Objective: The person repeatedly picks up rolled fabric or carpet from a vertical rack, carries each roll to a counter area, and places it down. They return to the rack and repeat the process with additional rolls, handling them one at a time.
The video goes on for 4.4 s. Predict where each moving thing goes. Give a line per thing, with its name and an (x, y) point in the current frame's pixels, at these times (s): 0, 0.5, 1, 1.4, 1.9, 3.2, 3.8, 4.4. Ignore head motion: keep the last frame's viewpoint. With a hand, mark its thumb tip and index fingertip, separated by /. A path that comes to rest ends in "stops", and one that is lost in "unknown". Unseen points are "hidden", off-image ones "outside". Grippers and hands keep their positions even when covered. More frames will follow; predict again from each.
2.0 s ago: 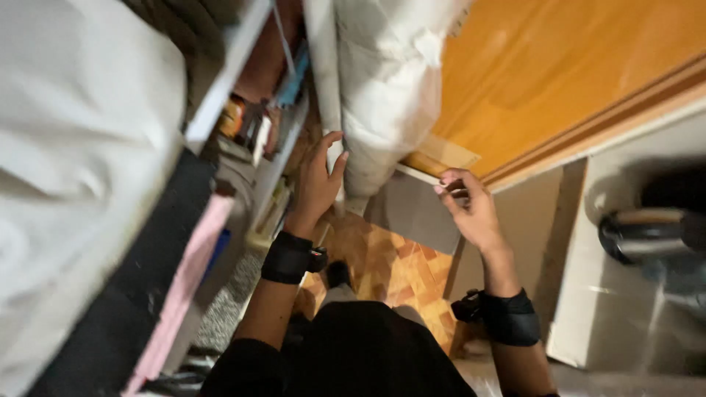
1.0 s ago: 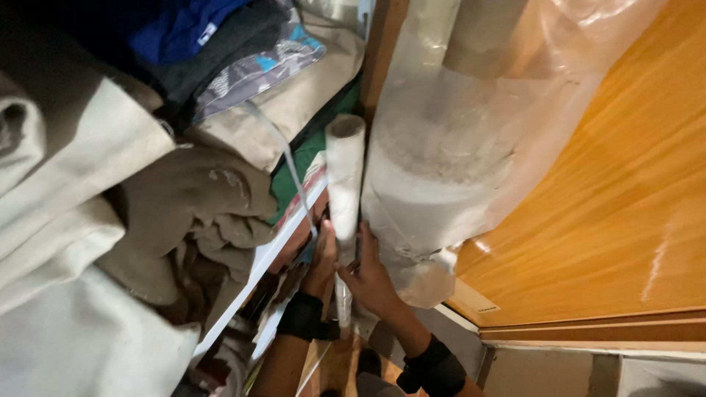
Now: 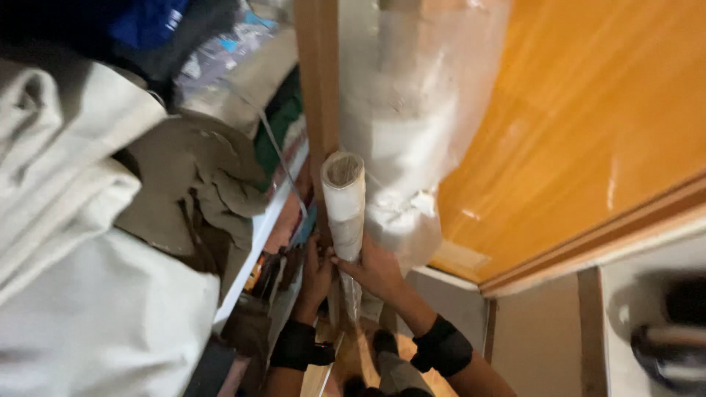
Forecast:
thin roll of clear plastic sheeting: (346, 226) (436, 287) outside outside outside outside outside outside
long brown wooden plank: (322, 138) (387, 204) (485, 212) (607, 302) outside outside outside outside
left hand: (330, 245)/(324, 232) (389, 299)/(380, 285) (493, 318)/(496, 299) (588, 396)/(597, 376) outside outside outside outside
right hand: (335, 260)/(356, 223) (403, 315)/(414, 301) (567, 396)/(575, 395) outside outside outside outside outside

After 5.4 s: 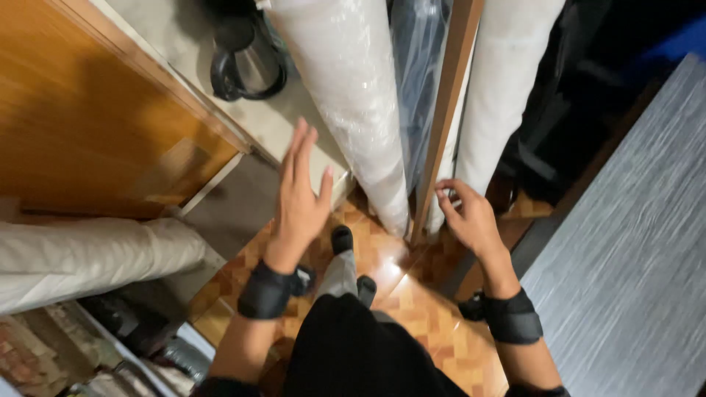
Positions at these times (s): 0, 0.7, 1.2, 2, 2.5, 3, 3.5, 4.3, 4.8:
large white fabric roll in loose plastic bag: (72, 259) (72, 259) (72, 259) (72, 259) (72, 259) outside outside (140, 184) (202, 196)
left hand: (330, 165)/(311, 128) (333, 110)/(328, 62) (307, 122)/(298, 78) outside outside outside outside outside (46, 303)/outside
right hand: (437, 193)/(438, 186) (395, 170)/(404, 150) (379, 166)/(379, 159) (118, 207)/(110, 195) outside outside outside (174, 222)/(167, 200) (244, 240)/(243, 224)

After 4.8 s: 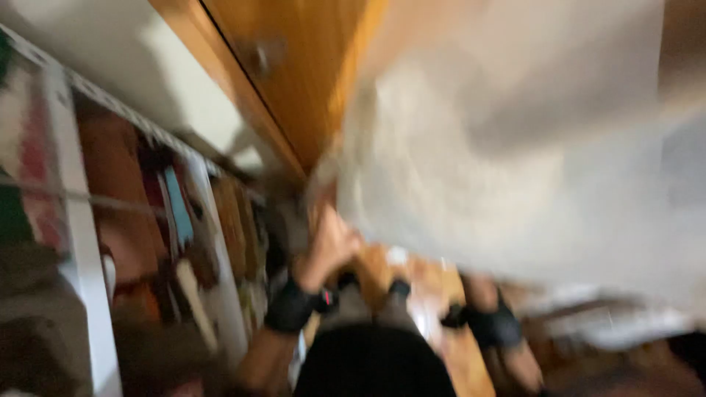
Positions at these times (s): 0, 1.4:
large white fabric roll in loose plastic bag: (425, 182) (392, 113)
left hand: (367, 228)/(347, 183) (300, 178)/(252, 136)
right hand: (461, 245)/(462, 230) (370, 150)/(369, 131)

